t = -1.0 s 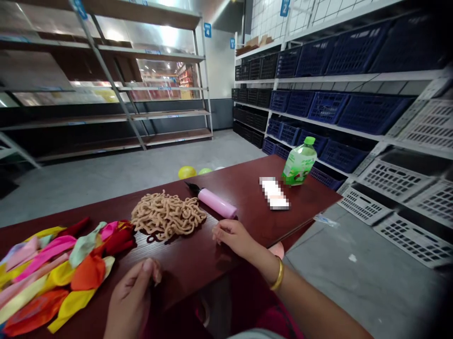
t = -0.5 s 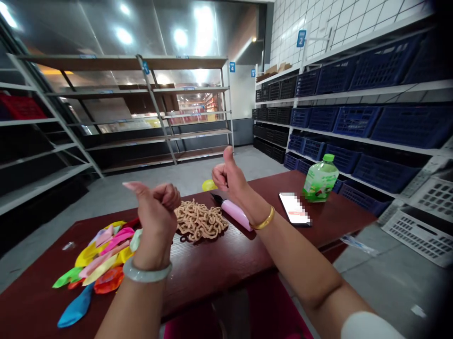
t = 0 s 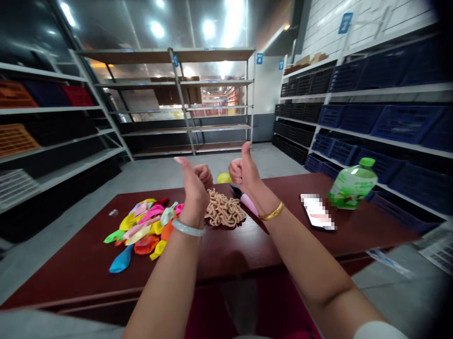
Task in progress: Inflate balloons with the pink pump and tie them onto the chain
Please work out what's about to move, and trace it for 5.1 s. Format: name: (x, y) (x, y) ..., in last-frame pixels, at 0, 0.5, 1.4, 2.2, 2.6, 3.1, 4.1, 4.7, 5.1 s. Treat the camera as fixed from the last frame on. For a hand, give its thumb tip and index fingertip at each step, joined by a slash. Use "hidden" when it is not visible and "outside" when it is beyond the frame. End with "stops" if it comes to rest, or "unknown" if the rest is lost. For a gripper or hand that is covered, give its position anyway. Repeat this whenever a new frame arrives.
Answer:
red balloon: (184, 218) (184, 218) (192, 209) (211, 188) (194, 177) (187, 181) (195, 180) (194, 177) (161, 180)
pink balloon pump: (247, 201) (247, 201) (247, 201) (245, 200) (231, 185) (226, 194) (229, 193) (226, 193) (220, 197)
left hand: (175, 159)/(199, 181) (166, 230)/(192, 244) (185, 217)/(189, 217) (212, 186)/(214, 183) (193, 174)/(194, 173) (184, 177)/(189, 178) (205, 175)/(208, 177) (197, 171)/(201, 180) (185, 171)/(182, 183)
right hand: (247, 142)/(240, 173) (190, 217)/(190, 222) (191, 203)/(191, 205) (247, 213)/(254, 204) (237, 195)/(236, 183) (231, 202)/(230, 193) (232, 201)/(233, 192) (231, 204)/(231, 193) (224, 209)/(225, 197)

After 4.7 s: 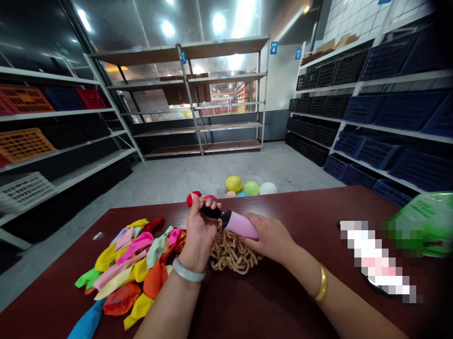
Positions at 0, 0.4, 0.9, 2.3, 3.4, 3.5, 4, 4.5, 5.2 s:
red balloon: (193, 199) (144, 206) (139, 204) (124, 175) (123, 170) (135, 167) (62, 178) (134, 164) (82, 173)
pink balloon pump: (237, 223) (228, 232) (230, 227) (219, 188) (230, 186) (220, 185) (235, 186) (218, 183) (234, 187)
left hand: (196, 193)/(202, 205) (178, 195)/(174, 212) (165, 194)/(162, 211) (155, 161)/(164, 175) (161, 164)/(167, 175) (172, 163)/(176, 174) (121, 163)/(131, 174) (175, 162)/(180, 169) (138, 165)/(143, 174)
right hand: (244, 238)/(244, 219) (234, 249)/(235, 226) (239, 234)/(245, 225) (233, 193)/(229, 189) (241, 190)/(235, 184) (231, 192)/(226, 184) (251, 190)/(243, 186) (230, 190)/(226, 179) (250, 190)/(243, 186)

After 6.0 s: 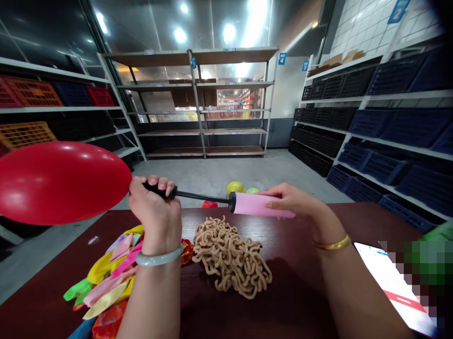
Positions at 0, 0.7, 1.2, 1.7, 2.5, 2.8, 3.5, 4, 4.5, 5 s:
red balloon: (62, 183) (55, 189) (137, 176) (107, 173) (118, 180) (167, 188) (160, 197) (130, 191) (148, 198) (138, 198)
pink balloon pump: (252, 204) (252, 204) (242, 201) (264, 199) (274, 206) (247, 210) (257, 222) (272, 232) (256, 233) (267, 233)
left hand: (148, 175)/(143, 183) (145, 174)/(137, 179) (200, 175)/(200, 184) (178, 173)/(175, 180) (184, 181)/(181, 188) (211, 197)/(209, 203) (211, 203)/(208, 210) (191, 199)/(188, 206) (216, 208)/(213, 214) (202, 204)/(199, 210)
right hand: (263, 206)/(252, 199) (264, 204)/(252, 198) (249, 204)/(242, 200) (274, 199)/(262, 192) (285, 206)/(272, 202) unknown

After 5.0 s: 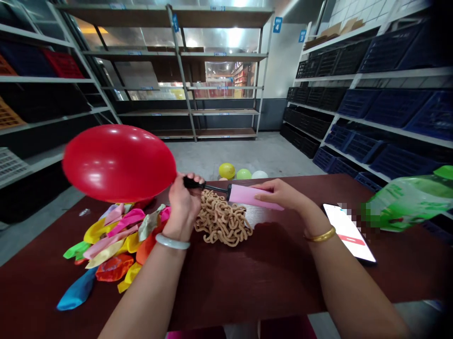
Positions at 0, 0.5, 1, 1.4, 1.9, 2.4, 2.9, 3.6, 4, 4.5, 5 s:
red balloon: (120, 163) (105, 167) (147, 158) (85, 166) (143, 155) (95, 164) (131, 158) (137, 158) (75, 167) (128, 154) (70, 168)
pink balloon pump: (246, 195) (245, 199) (240, 199) (252, 199) (240, 199) (256, 199) (243, 200) (239, 200) (256, 199) (241, 199) (251, 201)
left hand: (186, 172)/(184, 177) (174, 170)/(175, 177) (198, 176)/(198, 182) (165, 170)/(166, 177) (200, 176)/(199, 182) (172, 171)/(172, 177) (190, 174)/(190, 180) (201, 177)/(199, 182) (172, 172)/(169, 177) (201, 177)/(198, 181) (167, 170)/(168, 177)
right hand: (254, 198)/(246, 190) (254, 199)/(248, 194) (247, 199)/(244, 193) (259, 198)/(253, 195) (246, 199)/(240, 195) (263, 198)/(255, 196) (250, 199)/(244, 199) (246, 198)/(240, 198) (263, 197)/(255, 199) (248, 198)/(242, 198) (257, 198)/(251, 201)

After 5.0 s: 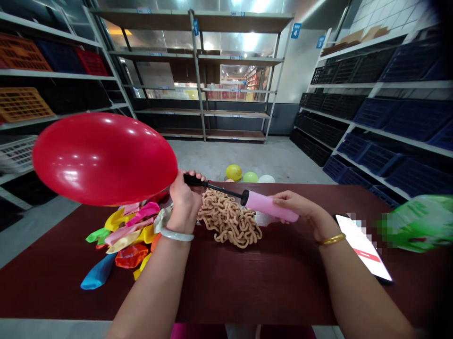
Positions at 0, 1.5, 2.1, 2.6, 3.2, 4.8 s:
red balloon: (105, 159) (119, 143) (111, 143) (166, 133) (174, 128) (221, 148)
pink balloon pump: (264, 204) (245, 202) (251, 202) (268, 198) (276, 206) (306, 215)
left hand: (186, 167)/(186, 174) (199, 169)/(201, 173) (185, 166)/(189, 175) (208, 173)/(208, 181) (216, 179)/(213, 184) (235, 191)/(232, 194)
right hand: (270, 202)/(262, 204) (250, 210)/(242, 202) (258, 209)/(249, 199) (274, 205)/(271, 202) (279, 213)/(276, 203) (229, 190)/(220, 189)

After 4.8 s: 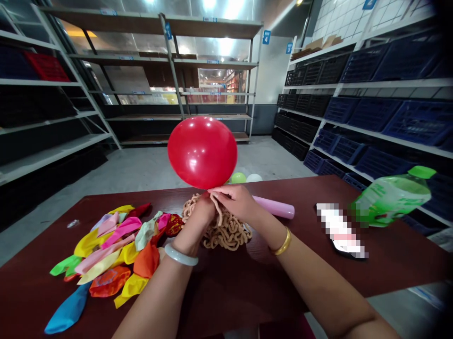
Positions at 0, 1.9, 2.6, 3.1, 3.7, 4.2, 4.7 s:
red balloon: (202, 153) (240, 165) (243, 158) (216, 137) (217, 142) (221, 146) (208, 137)
beige tie loop: (217, 207) (217, 185) (209, 184) (203, 183) (209, 191) (208, 182) (211, 181)
left hand: (221, 195)/(219, 198) (218, 185)/(219, 193) unknown
right hand: (214, 195)/(205, 194) (228, 193)/(225, 194) (192, 174)/(189, 173) (206, 183)/(207, 189) (207, 184)/(209, 188) (210, 181)/(212, 186) (221, 184)/(217, 184)

